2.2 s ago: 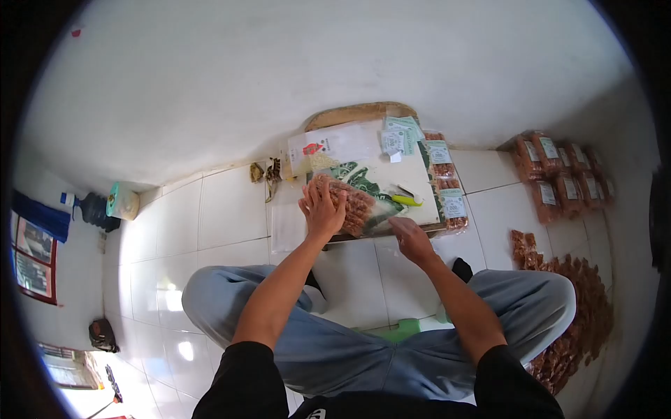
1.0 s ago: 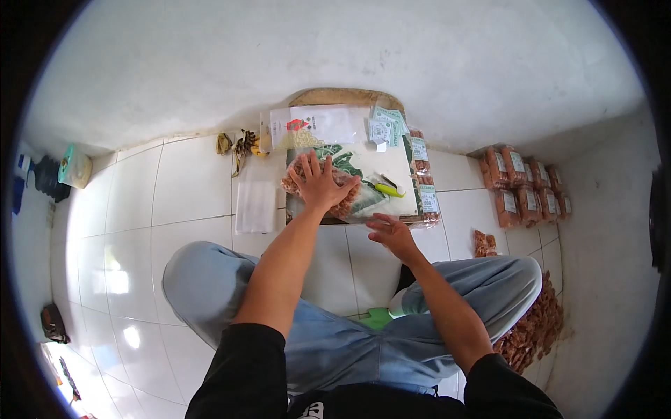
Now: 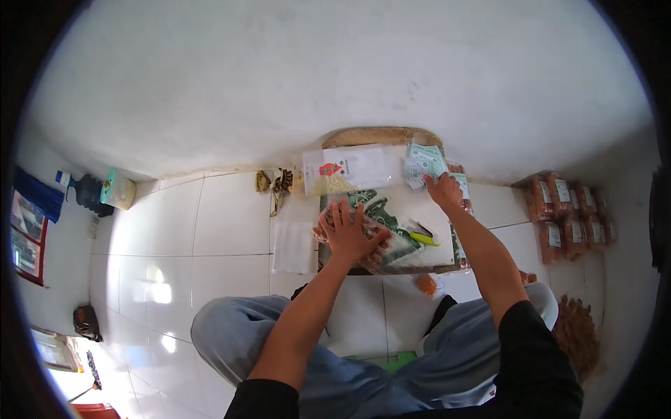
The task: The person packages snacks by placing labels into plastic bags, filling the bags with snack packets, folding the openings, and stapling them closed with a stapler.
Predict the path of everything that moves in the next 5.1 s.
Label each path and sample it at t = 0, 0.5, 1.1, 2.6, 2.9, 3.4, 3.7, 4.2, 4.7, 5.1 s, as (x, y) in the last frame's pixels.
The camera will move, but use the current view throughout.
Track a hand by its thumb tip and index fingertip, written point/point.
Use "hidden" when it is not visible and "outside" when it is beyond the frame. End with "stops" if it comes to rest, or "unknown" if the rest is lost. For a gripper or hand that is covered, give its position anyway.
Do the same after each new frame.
pale green paper label: (417, 173) (425, 163) (457, 215) (409, 271) (397, 262) (382, 254) (374, 255) (373, 255) (375, 255) (366, 259)
left hand: (386, 234)/(359, 203) (369, 225)/(347, 200) (432, 300)/(415, 302) (419, 296)/(415, 295) (417, 292)/(406, 294) (418, 290)/(406, 291) (414, 289)/(406, 287) (409, 290)/(405, 290) stops
right hand: (425, 180)/(442, 179) (434, 172)/(439, 172) (466, 220)/(465, 204) (421, 276)/(417, 268) (406, 268)/(402, 260) (390, 259)/(387, 262) (381, 260)/(383, 267) (381, 264)/(384, 270) (395, 274)/(398, 265) (393, 282)/(382, 265)

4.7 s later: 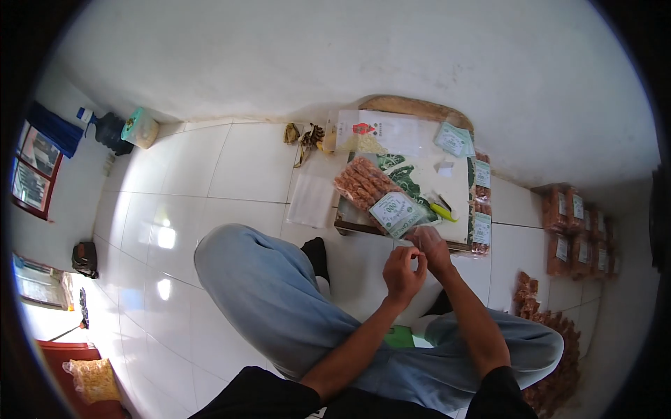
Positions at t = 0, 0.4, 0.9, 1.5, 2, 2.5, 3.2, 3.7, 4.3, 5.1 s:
pale green paper label: (396, 214) (388, 215) (385, 209) (387, 212) (386, 213) (383, 210) (381, 205) (380, 202) (373, 195) (374, 193)
left hand: (421, 254)/(417, 254) (418, 255)/(415, 254) (419, 255)/(414, 254) (380, 192)/(370, 170) (374, 189)/(371, 171) (355, 185)/(357, 162) (358, 204)/(353, 166) (355, 213)/(353, 164) stops
right hand: (411, 239)/(415, 231) (407, 246)/(401, 226) (395, 229)/(386, 211) (399, 231)/(386, 212) (399, 230)/(384, 214) (398, 233)/(384, 220) (391, 227)/(381, 205) (397, 231)/(383, 213) (396, 227)/(385, 207) (394, 222)/(384, 202)

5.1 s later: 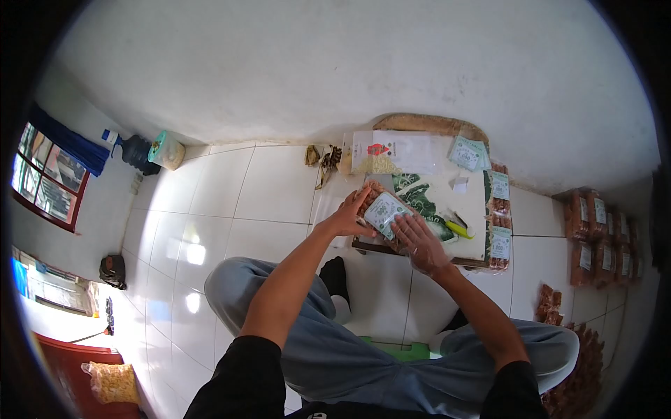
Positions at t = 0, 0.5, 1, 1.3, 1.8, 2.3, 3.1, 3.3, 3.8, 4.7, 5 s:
clear plastic bag of snack packets: (389, 217) (391, 219) (394, 219) (394, 217) (397, 215) (399, 212) (414, 211) (417, 214) (410, 201) (405, 192) (406, 194)
pale green paper label: (387, 215) (388, 214) (394, 217) (399, 218) (403, 213) (406, 209) (403, 230) (416, 235) hidden hidden hidden
left hand: (371, 235)/(366, 186) (377, 239)/(365, 186) (371, 240)/(397, 195) (384, 249)/(408, 199) (414, 236)/(397, 187) (416, 228)/(394, 186) (408, 232)/(394, 178) (399, 228)/(392, 192) (401, 221)/(391, 192) (398, 218)/(391, 183) (401, 221)/(397, 188)
right hand: (408, 242)/(396, 223) (423, 246)/(416, 225) (461, 241)/(448, 242) (448, 242)/(440, 243) (450, 213)/(448, 217) (455, 217)/(457, 220) (438, 191)/(431, 185) (448, 199)/(441, 194) (425, 207)/(435, 194) (429, 188)/(428, 181) (406, 208)/(413, 197)

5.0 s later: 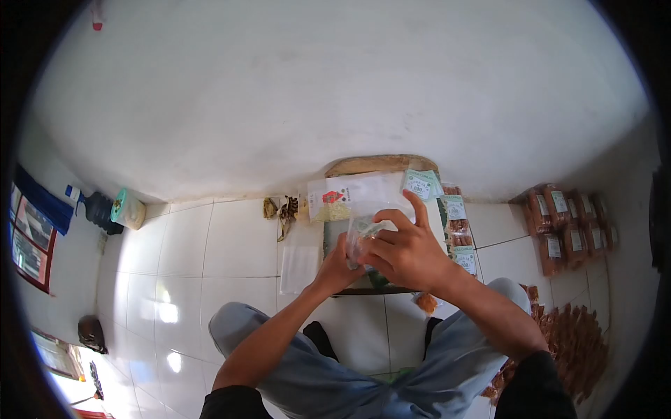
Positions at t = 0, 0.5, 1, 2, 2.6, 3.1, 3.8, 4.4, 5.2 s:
clear plastic bag of snack packets: (365, 243) (369, 240) (371, 243) (377, 246) (382, 244) (383, 243) (383, 240) (381, 243) (378, 246)
left hand: (364, 266)/(356, 236) (364, 262)/(336, 229) (364, 266)/(350, 232) (369, 265)/(374, 238) (371, 262)/(386, 237) (378, 259)/(386, 241) (382, 250)/(381, 236) stops
right hand: (367, 260)/(372, 250) (409, 193)/(413, 185) (394, 235)/(397, 220) (403, 239)/(405, 233) (403, 235)/(408, 229) (405, 235)/(402, 220) (392, 189)/(394, 186) (394, 213)/(388, 207) (403, 228)/(397, 208)

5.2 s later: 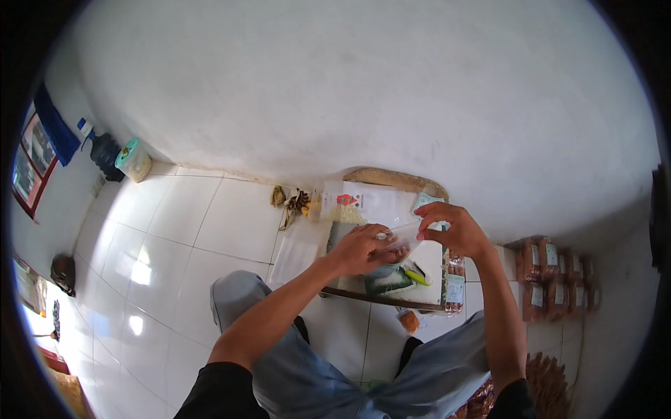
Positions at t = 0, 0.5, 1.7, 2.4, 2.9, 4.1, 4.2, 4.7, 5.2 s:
left hand: (392, 260)/(393, 246) (390, 244)/(386, 229) (379, 247)/(380, 245) (380, 246)/(382, 244) (380, 246)/(381, 242) (375, 238)/(377, 232) (376, 238)/(378, 232) (380, 241)/(381, 239) (377, 237)/(378, 232)
right hand: (420, 239)/(418, 220) (422, 227)/(426, 214) (406, 245)/(399, 243) (410, 229)/(396, 237) (417, 216)/(405, 222) (413, 226)/(403, 231) (414, 224)/(404, 228) (400, 226)/(394, 226) (393, 243)/(391, 233)

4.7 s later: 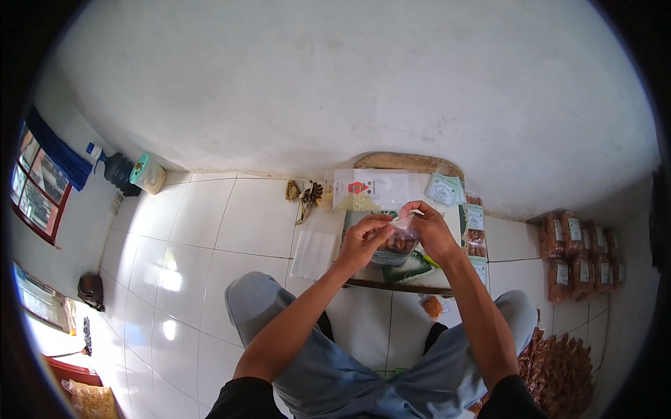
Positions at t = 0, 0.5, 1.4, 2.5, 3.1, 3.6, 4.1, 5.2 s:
left hand: (389, 229)/(390, 226) (385, 226)/(386, 220) (389, 224)/(389, 222) (383, 220)/(384, 218) (382, 219)/(378, 206) (385, 222)/(384, 218) stops
right hand: (408, 212)/(402, 212) (401, 230)/(399, 220) (399, 220)/(399, 214) (416, 227)/(416, 220) (412, 225)/(414, 218) (414, 220)/(409, 220) (413, 217)/(408, 221) (396, 231)/(395, 223)

